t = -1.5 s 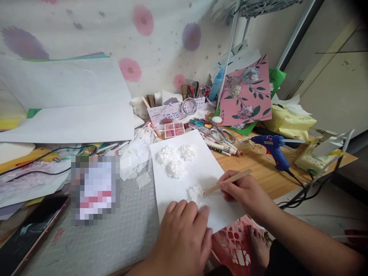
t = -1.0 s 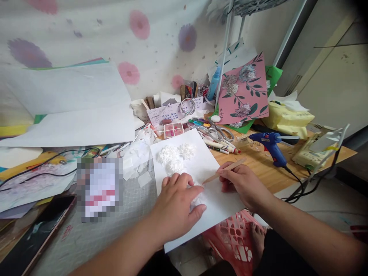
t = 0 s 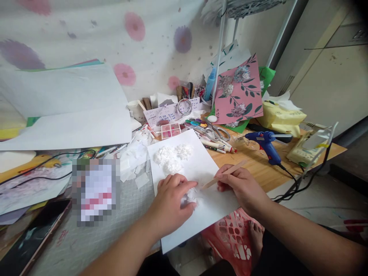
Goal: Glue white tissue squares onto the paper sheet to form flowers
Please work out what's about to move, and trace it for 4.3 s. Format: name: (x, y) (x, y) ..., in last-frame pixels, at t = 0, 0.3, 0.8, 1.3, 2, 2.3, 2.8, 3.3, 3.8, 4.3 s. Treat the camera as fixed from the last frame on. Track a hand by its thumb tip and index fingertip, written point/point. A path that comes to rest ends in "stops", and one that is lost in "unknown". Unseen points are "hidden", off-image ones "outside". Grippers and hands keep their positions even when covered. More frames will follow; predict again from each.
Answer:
wooden craft stick: (224, 174) (227, 180) (232, 180) (233, 180) (235, 179) (238, 177) (228, 183) (223, 182) stops
white tissue square: hidden hidden hidden (137, 154) (190, 183) (202, 193) (198, 195) stops
left hand: (191, 203)/(197, 185) (142, 184)/(150, 177) (131, 168)/(136, 160) (135, 156)/(134, 150) (191, 179)/(193, 181) (198, 189)/(203, 194) (195, 189)/(198, 195) (195, 188)/(197, 192) (197, 186)/(199, 189) (193, 186)/(197, 192)
right hand: (216, 174)/(217, 180) (216, 178)/(220, 192) (223, 179)/(223, 192) (223, 178)/(223, 191) (227, 176)/(226, 185) (230, 175)/(230, 184) (219, 183)/(217, 192) (215, 183)/(214, 192) stops

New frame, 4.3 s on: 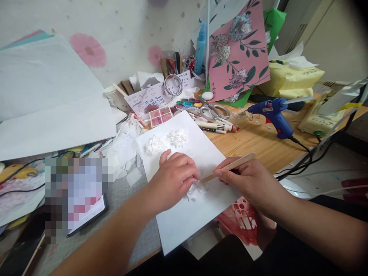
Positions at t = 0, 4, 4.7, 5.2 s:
wooden craft stick: (228, 167) (235, 161) (234, 160) (229, 162)
white tissue square: hidden hidden (132, 142) (169, 165)
right hand: (215, 170)/(217, 180) (228, 160)/(228, 166) (224, 160)/(225, 168) (223, 159)/(224, 167)

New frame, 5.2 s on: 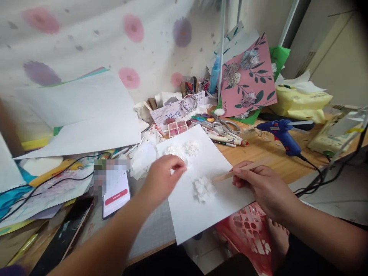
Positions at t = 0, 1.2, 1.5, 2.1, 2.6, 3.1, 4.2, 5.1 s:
wooden craft stick: (237, 170) (223, 172) (221, 173) (220, 167) (218, 171) (223, 168) stops
white tissue square: (185, 169) (203, 189) (202, 190) (202, 188) (203, 191) (202, 189) hidden hidden
white tissue square: hidden hidden hidden hidden hidden hidden (133, 151) (153, 157)
left hand: (182, 167)/(182, 169) (200, 187)/(203, 191) (197, 187)/(202, 189) (199, 187)/(201, 190) (198, 185)/(201, 190) (197, 184)/(199, 187) (135, 157)/(134, 154) (156, 158)/(158, 160)
right hand: (232, 167)/(233, 175) (215, 176)/(215, 184) (213, 176)/(213, 183) (214, 167)/(218, 177) (213, 172)/(214, 178) (217, 168)/(220, 175) (217, 165)/(222, 180) (216, 164)/(219, 175)

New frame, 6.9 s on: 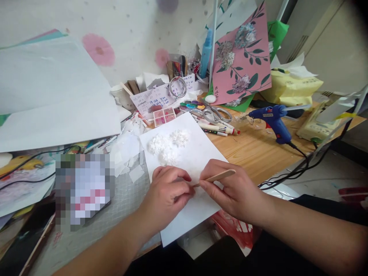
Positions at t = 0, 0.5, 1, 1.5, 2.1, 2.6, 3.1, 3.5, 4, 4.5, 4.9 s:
wooden craft stick: (214, 178) (218, 213) (229, 177) (227, 181) (225, 192) (226, 193) (226, 183) (226, 181) stops
white tissue square: hidden hidden hidden hidden hidden hidden hidden (124, 140) (136, 157) (143, 166) (145, 171)
left hand: (186, 190)/(192, 195) (184, 185)/(193, 181) (187, 189)/(191, 190) (181, 190)/(188, 197) (184, 191)/(190, 197) (172, 185)/(174, 185) (118, 145)/(115, 139) (124, 143)/(122, 138) (135, 156)/(137, 159) (142, 165)/(143, 168) (144, 171)/(147, 175)
right hand: (203, 182)/(203, 190) (210, 207)/(199, 210) (215, 180)/(209, 184) (212, 185)/(207, 189) (214, 194)/(206, 197) (213, 196)/(205, 200) (211, 191)/(207, 194) (211, 185)/(211, 198) stops

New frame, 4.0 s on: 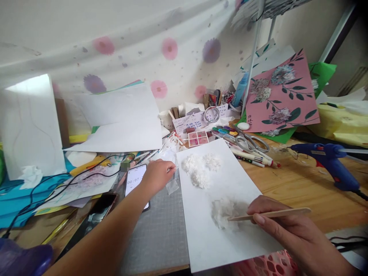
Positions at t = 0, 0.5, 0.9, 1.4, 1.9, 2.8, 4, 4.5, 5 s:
wooden craft stick: (269, 215) (270, 216) (269, 215) (273, 212) (267, 221) (265, 236) (257, 206) (273, 208) (268, 225)
white tissue square: (174, 170) (180, 180) (182, 185) (205, 197) (224, 219) (227, 218) (230, 217) (231, 219) (227, 220)
left hand: (174, 169)/(175, 172) (180, 178)/(180, 181) (181, 184)/(183, 189) (202, 194)/(202, 198) (220, 212)/(220, 219) (221, 217)/(219, 224) (223, 222)/(230, 222) (223, 217)/(224, 226) (220, 216)/(223, 221)
right hand: (253, 215)/(252, 232) (253, 215)/(252, 232) (254, 216)/(253, 231) (255, 212)/(250, 219) (253, 223)/(246, 225) (246, 228)/(239, 228) (244, 206)/(240, 210) (259, 210)/(253, 216) (254, 225)/(246, 224)

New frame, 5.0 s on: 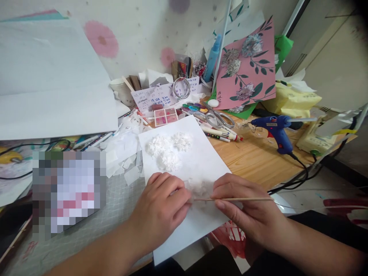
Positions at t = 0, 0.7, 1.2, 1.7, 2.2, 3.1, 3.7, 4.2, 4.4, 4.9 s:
wooden craft stick: (232, 199) (231, 181) (226, 181) (229, 183) (232, 185) (233, 182) (255, 177) (232, 187) (229, 189) (221, 192)
white tissue square: hidden hidden hidden (112, 141) (131, 155) (191, 195) (199, 197) (197, 195) (196, 193) (195, 192)
left hand: (186, 199)/(188, 204) (183, 202)/(192, 207) (175, 197)/(179, 197) (109, 143)/(106, 139) unknown
right hand: (218, 202)/(211, 204) (217, 185)/(212, 187) (212, 186)/(209, 194) (216, 189)/(211, 191) (216, 187)/(216, 202) (220, 184)/(216, 190) (236, 177)/(234, 186) (217, 190)/(212, 194) (214, 193)/(208, 196) (207, 188)/(203, 198)

